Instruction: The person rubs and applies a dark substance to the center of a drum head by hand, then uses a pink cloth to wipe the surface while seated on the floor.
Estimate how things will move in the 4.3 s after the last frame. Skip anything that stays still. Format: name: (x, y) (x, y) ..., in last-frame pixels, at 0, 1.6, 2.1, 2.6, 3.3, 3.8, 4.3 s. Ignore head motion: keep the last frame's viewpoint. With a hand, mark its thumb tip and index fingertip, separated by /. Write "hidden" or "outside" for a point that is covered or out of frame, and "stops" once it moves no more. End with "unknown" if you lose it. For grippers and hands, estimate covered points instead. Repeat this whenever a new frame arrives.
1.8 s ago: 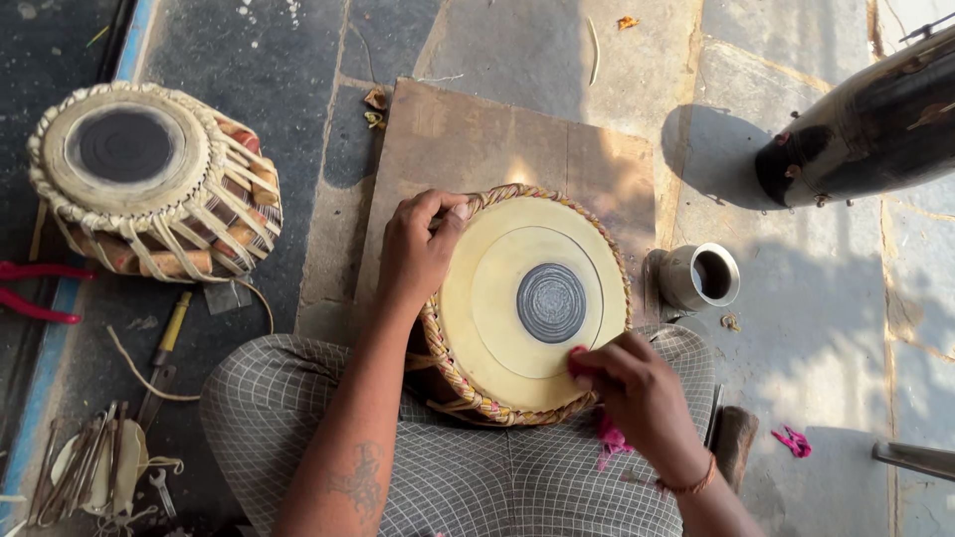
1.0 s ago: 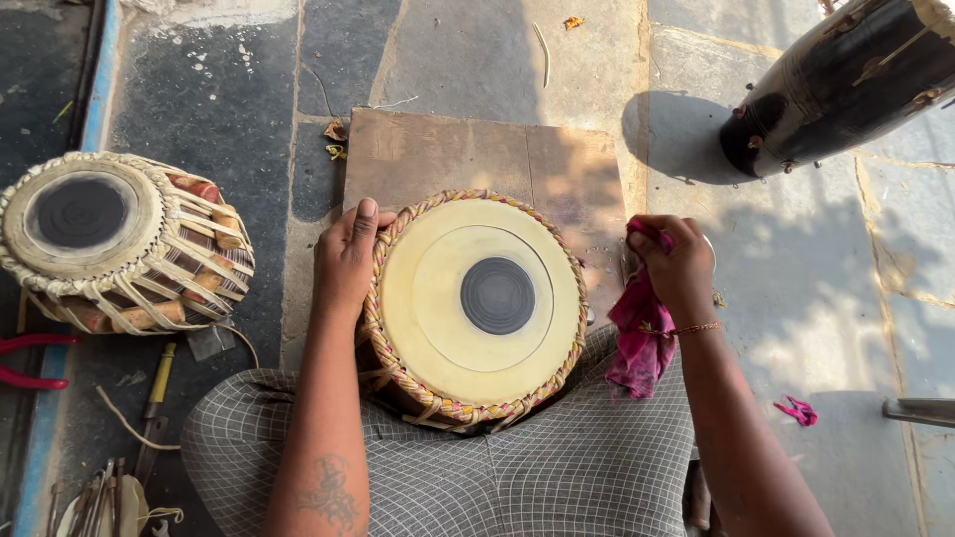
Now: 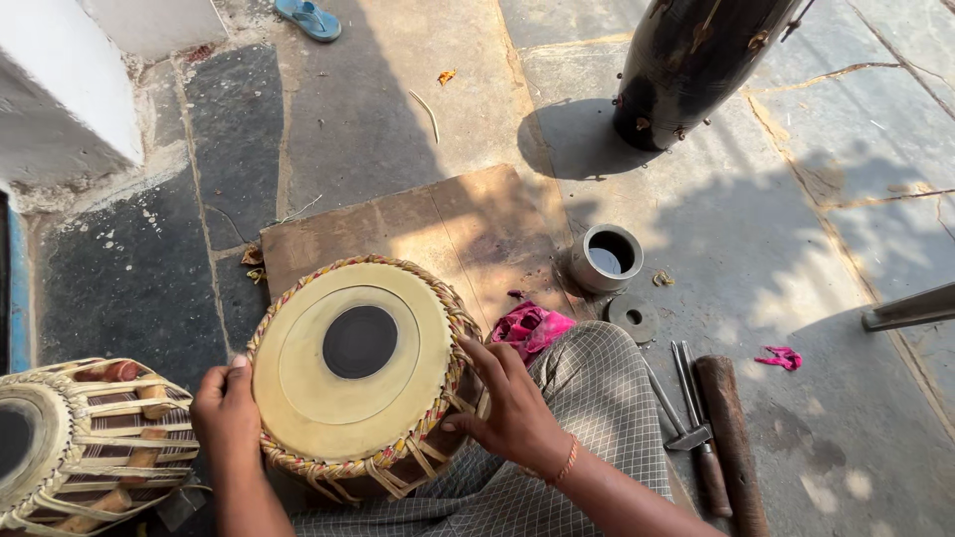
large tabla drum with cream head: (363, 380) (513, 35) (511, 36) (525, 42) stops
small tabla drum with wooden pegs: (87, 445) (87, 445) (87, 445) (87, 445) (45, 419) (294, 371) (401, 361)
right hand: (447, 438)/(463, 340) (514, 88)/(549, 50) (511, 73)/(536, 22) (518, 105)/(543, 55) (435, 377)/(429, 362) (474, 325)/(473, 317) (477, 284)/(480, 280)

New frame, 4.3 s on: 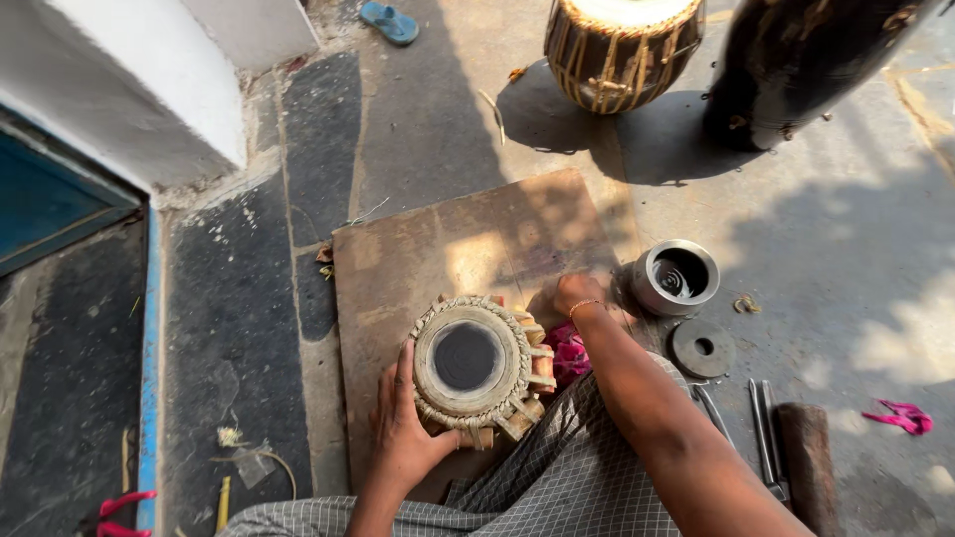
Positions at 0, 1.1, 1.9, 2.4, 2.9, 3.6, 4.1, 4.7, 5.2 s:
small tabla drum with wooden pegs: (477, 370) (483, 362) (455, 380) (441, 391) (441, 391) (480, 389) (478, 387) (473, 380) (468, 383)
small dark applicator stick: hidden hidden (681, 255) (673, 290) hidden hidden (488, 350) (476, 336) hidden
left hand: (465, 437)/(408, 338) (502, 448)/(471, 374) (460, 462)/(403, 413) (507, 535)/(505, 512) (492, 497)/(486, 475) (450, 319)/(455, 316) (446, 317)/(448, 318) (424, 315)/(409, 296) (431, 318)/(440, 304)
right hand: (559, 294)/(562, 290) (687, 257)/(680, 253) (694, 243)/(688, 244) (677, 290)/(668, 278) (594, 296)/(585, 285) (463, 344)/(454, 333) (481, 355)/(476, 346) (480, 342)/(477, 332) (462, 345)/(453, 337)

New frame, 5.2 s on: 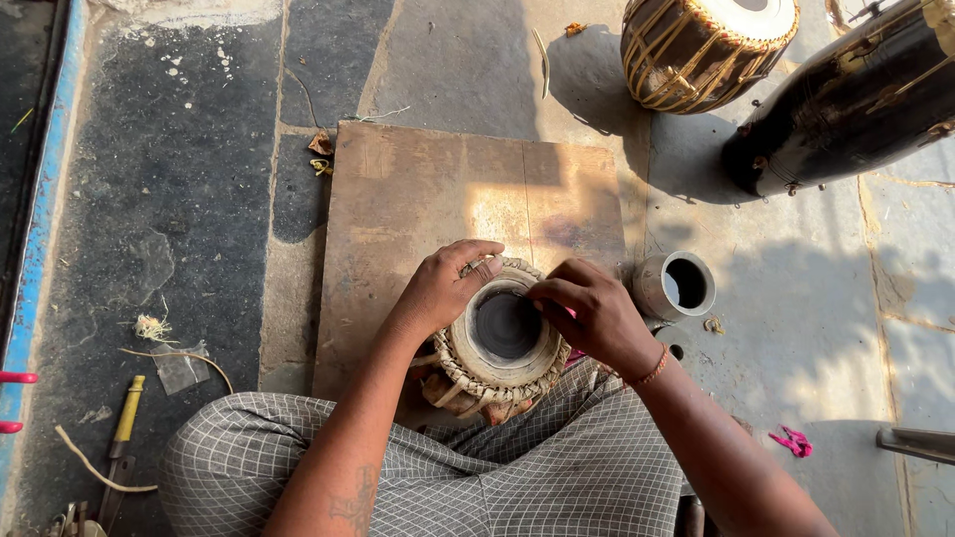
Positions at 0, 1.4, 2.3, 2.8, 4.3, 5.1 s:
left hand: (499, 265)/(499, 252) (479, 268)/(454, 257) (487, 261)/(473, 271) (499, 264)/(489, 257) (480, 261)/(475, 261) (501, 262)/(492, 248)
right hand: (536, 304)/(531, 294) (547, 317)/(544, 305) (622, 323)/(616, 314) (695, 280)/(691, 280) (522, 314)/(512, 301) (530, 308)/(525, 292)

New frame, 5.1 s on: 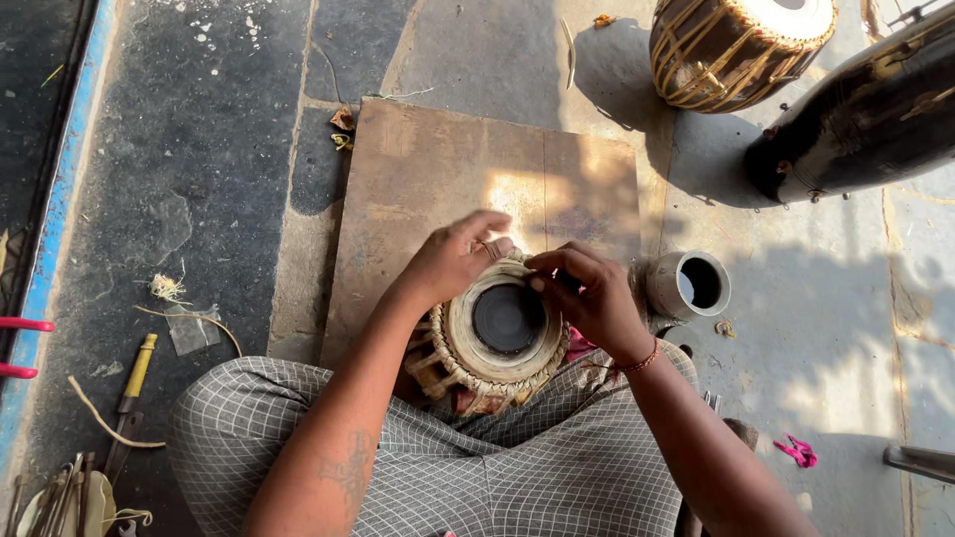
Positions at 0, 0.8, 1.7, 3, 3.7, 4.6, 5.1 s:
left hand: (508, 239)/(499, 226) (502, 241)/(497, 243) (504, 244)/(505, 245) (512, 239)/(505, 241) (498, 232)/(486, 227) (502, 238)/(504, 237) (509, 238)/(506, 227)
right hand: (533, 286)/(529, 270) (534, 353)/(530, 338) (521, 292)/(508, 274) (558, 310)/(549, 291) (546, 286)/(543, 275) (547, 339)/(546, 326) (540, 286)/(537, 273)

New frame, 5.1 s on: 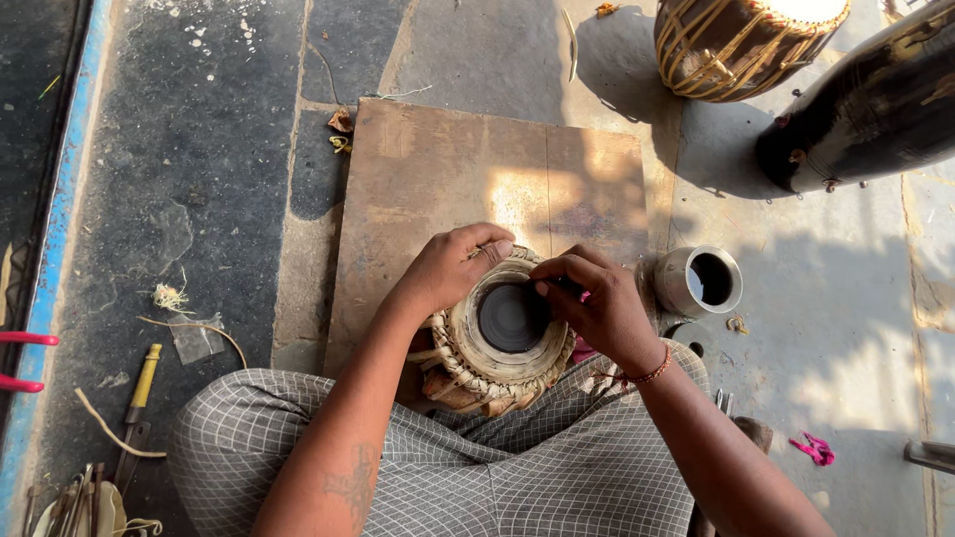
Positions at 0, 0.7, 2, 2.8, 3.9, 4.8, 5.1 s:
left hand: (507, 241)/(505, 230) (491, 241)/(496, 237) (503, 238)/(493, 219) (488, 238)/(460, 236) (489, 238)/(474, 249) (517, 246)/(512, 252) (497, 247)/(478, 256)
right hand: (540, 290)/(536, 278) (547, 329)/(551, 315) (545, 292)/(545, 281) (551, 292)/(552, 280) (559, 315)/(561, 309) (543, 357)/(542, 343) (552, 306)/(553, 296)

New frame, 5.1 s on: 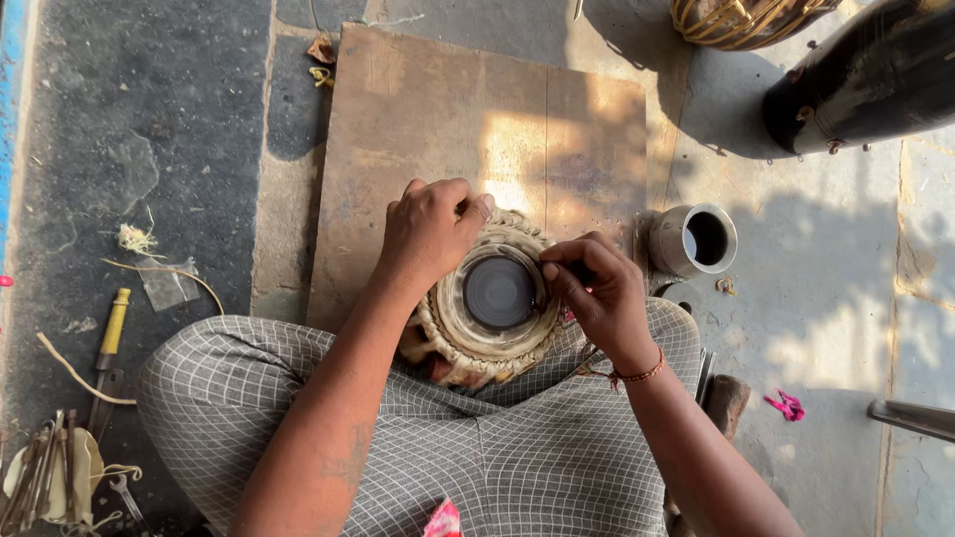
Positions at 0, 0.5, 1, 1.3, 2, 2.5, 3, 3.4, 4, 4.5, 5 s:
small tabla drum with wooden pegs: (486, 303) (491, 307) (493, 302) (493, 310) (496, 300) (492, 299) (495, 297) (497, 299) (500, 289) (504, 285) (509, 291)
left hand: (491, 203)/(469, 212) (519, 215)/(493, 225) (493, 208)/(457, 214) (518, 216)/(509, 212) (494, 203)/(468, 213) (510, 206)/(507, 208) (510, 204)/(499, 212) (503, 205)/(487, 211) (517, 203)/(514, 196) (509, 193)/(497, 201) (520, 204)/(500, 174)
right hand: (547, 268)/(549, 258) (541, 287)/(540, 272) (550, 268)/(551, 260) (536, 268)/(533, 256) (555, 275)/(556, 262) (530, 259)/(522, 243) (543, 270)/(538, 256) (543, 325)/(544, 315) (554, 250)/(553, 238) (557, 285)/(558, 272) (562, 259)/(563, 249)

